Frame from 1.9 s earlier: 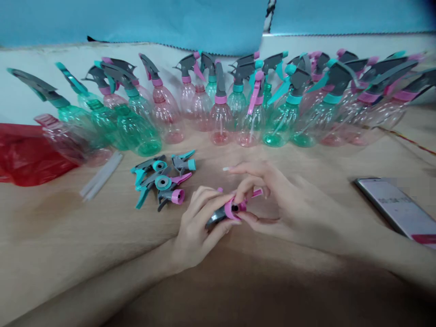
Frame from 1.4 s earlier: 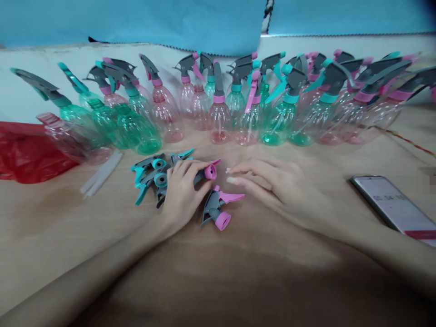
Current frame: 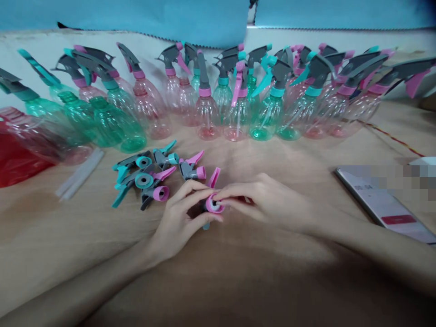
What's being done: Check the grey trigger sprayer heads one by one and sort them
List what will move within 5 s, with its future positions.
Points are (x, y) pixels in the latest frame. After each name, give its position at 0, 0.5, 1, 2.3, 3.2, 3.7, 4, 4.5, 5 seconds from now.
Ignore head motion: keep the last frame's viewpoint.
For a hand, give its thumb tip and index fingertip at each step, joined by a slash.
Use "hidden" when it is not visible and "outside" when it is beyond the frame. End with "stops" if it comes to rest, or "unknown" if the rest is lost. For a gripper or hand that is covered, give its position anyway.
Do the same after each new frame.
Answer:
grey sprayer head with pink collar: (212, 203) (213, 202) (211, 200) (222, 207) (211, 200) (213, 204) (213, 205) (210, 203) (211, 202)
left hand: (222, 215)/(222, 197) (222, 213)/(226, 196) (221, 210)/(224, 195) (226, 224)/(232, 216) (223, 218)/(222, 198) (225, 222)/(225, 202) (226, 222)/(227, 201) (223, 218)/(222, 198) (217, 212)/(221, 197)
right hand: (228, 203)/(213, 204) (225, 208)/(218, 203) (223, 208)/(213, 201) (227, 210)/(229, 219) (223, 208)/(222, 211) (232, 209)/(227, 199) (229, 209)/(225, 200) (229, 204)/(225, 196) (219, 207)/(219, 197)

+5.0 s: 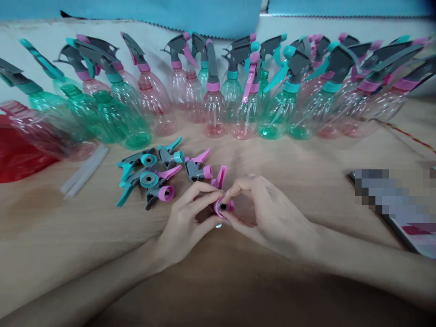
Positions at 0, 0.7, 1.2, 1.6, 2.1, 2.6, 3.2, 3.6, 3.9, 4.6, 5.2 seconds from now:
grey sprayer head with pink collar: (221, 205) (213, 208) (210, 215) (207, 210) (203, 207) (230, 199) stops
grey sprayer head with pink collar: (159, 192) (159, 192) (159, 192) (159, 192) (162, 198) (185, 204) (197, 202) (200, 210) (201, 213) (197, 200) (198, 202)
left hand: (225, 215)/(230, 199) (221, 211)/(222, 201) (215, 227)/(208, 210) (170, 222)/(180, 212) (172, 205)/(173, 194) (198, 210)/(185, 192) (217, 210)/(206, 189) (219, 222)/(211, 197) (219, 223)/(213, 200) (216, 210)/(206, 189) (214, 209)/(203, 188)
right hand: (229, 211)/(230, 200) (230, 214)/(228, 204) (209, 232)/(207, 215) (206, 221)/(202, 221) (194, 225)/(195, 211) (223, 184)/(220, 180) (222, 202)/(204, 205) (219, 205)/(208, 211) (216, 201)/(216, 207) (220, 192)/(223, 197) (216, 200)/(210, 209)

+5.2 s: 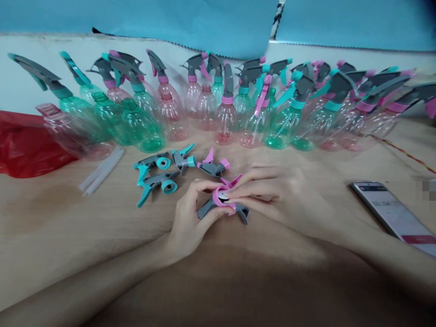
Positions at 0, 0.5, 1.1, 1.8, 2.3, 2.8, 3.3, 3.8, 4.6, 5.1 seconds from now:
grey sprayer head with pink collar: (217, 201) (219, 202) (217, 201) (216, 208) (219, 208) (219, 206) (219, 206) (206, 201) (189, 208) (196, 192)
grey sprayer head with teal collar: (159, 185) (159, 185) (159, 185) (159, 185) (159, 185) (159, 185) (159, 185) (159, 185) (166, 190) (217, 214)
left hand: (229, 210)/(221, 188) (231, 212)/(223, 191) (230, 211)/(224, 193) (231, 215)/(220, 200) (229, 214)/(224, 202) (228, 214)/(222, 197) (233, 216)/(225, 195) (216, 208)/(219, 192) (168, 188)/(179, 182) (216, 217)/(221, 199)
right hand: (236, 199)/(230, 208) (238, 202)/(229, 182) (239, 206)/(226, 178) (228, 210)/(237, 169) (230, 207)/(244, 184) (234, 205)/(245, 195) (235, 205)/(243, 201) (228, 206)/(228, 208) (201, 235)/(196, 222) (250, 236)/(249, 225)

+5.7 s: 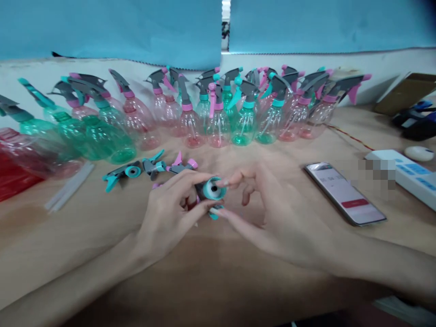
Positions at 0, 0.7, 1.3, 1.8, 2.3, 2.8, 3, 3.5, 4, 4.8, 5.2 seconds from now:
grey sprayer head with teal collar: (212, 192) (220, 181) (214, 183) (214, 182) (213, 175) (213, 175) (214, 175) (213, 171) (215, 176) (213, 167) (210, 172)
left hand: (216, 198)/(215, 181) (223, 186)/(224, 182) (215, 190)/(217, 194) (219, 191)/(218, 193) (219, 187)/(223, 172) (218, 187)/(221, 172) (220, 188)/(222, 173) (224, 190)/(224, 175) (225, 192)/(227, 181) (220, 184)/(220, 171) (217, 190)/(219, 175)
right hand: (225, 211)/(228, 190) (223, 187)/(226, 171) (220, 195)/(226, 188) (212, 203)/(224, 185) (221, 177)/(233, 176) (236, 158)/(239, 163) (229, 175)/(228, 167) (231, 174)/(231, 165) (234, 185)/(226, 170) (230, 182)/(231, 167) (225, 180)/(235, 161)

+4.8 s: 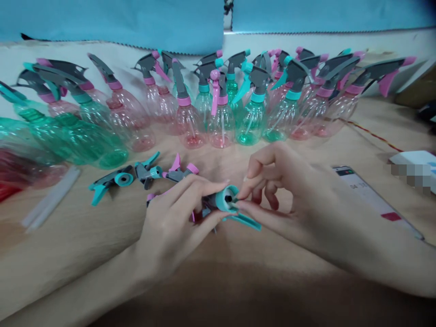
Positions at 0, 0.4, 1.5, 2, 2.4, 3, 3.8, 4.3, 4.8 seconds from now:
grey sprayer head with pink collar: hidden hidden (210, 215) (210, 215) (210, 215) (205, 218) (180, 221) hidden hidden
grey sprayer head with teal collar: (225, 202) (222, 209) (221, 194) (203, 216) hidden (74, 251) (80, 273) stops
grey sprayer head with teal collar: (148, 171) (148, 171) (148, 171) (148, 171) (148, 171) (148, 171) (104, 196) hidden (120, 266)
left hand: (230, 206)/(228, 188) (225, 212)/(229, 195) (220, 193)/(209, 178) (216, 201)/(204, 185) (182, 225)/(178, 194) (118, 224)/(126, 205) (163, 186)/(155, 173) (179, 234)/(171, 217) (187, 239)/(187, 220)
right hand: (245, 210)/(247, 191) (237, 205)/(251, 179) (233, 187)/(250, 188) (246, 195)/(264, 196) (192, 227)/(190, 216) (198, 235)/(194, 217) (180, 199)/(182, 197) (182, 230)/(177, 241) (185, 228)/(182, 233)

